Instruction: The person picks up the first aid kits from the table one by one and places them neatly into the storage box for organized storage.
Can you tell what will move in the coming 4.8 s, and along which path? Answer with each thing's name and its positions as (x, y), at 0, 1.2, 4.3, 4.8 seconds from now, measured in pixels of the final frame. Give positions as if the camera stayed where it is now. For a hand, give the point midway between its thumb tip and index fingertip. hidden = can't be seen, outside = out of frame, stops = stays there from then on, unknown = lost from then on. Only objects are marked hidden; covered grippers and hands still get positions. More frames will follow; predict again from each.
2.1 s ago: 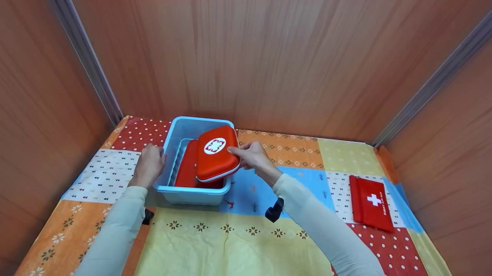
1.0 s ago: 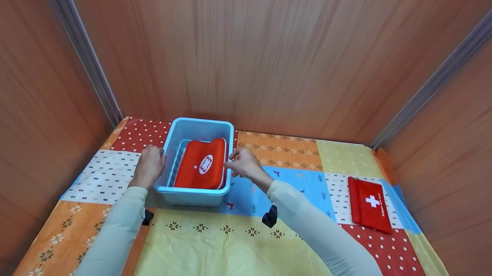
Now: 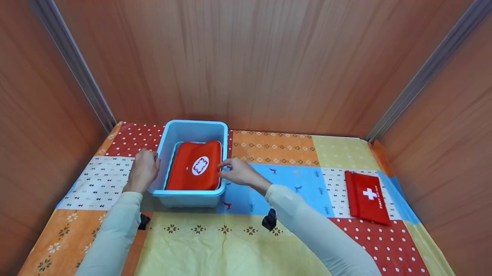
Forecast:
right hand: (215, 171) (319, 172) unknown

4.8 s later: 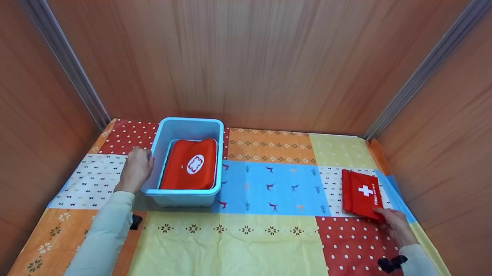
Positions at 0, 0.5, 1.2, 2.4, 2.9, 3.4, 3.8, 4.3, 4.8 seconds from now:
flat red first aid pouch with white cross: hidden (362, 191) (361, 186) (360, 164) (356, 156) (346, 149) (337, 143) (325, 138) (311, 134)

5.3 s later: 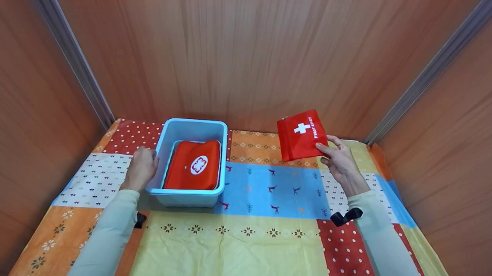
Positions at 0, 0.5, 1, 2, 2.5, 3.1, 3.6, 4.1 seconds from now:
flat red first aid pouch with white cross: (301, 135) (287, 134) (268, 137) (240, 142) (227, 150) (219, 160) (218, 158) (182, 167)
right hand: (318, 140) (303, 138) (284, 138) (254, 142) (238, 150) (230, 161) (227, 161) (224, 173)

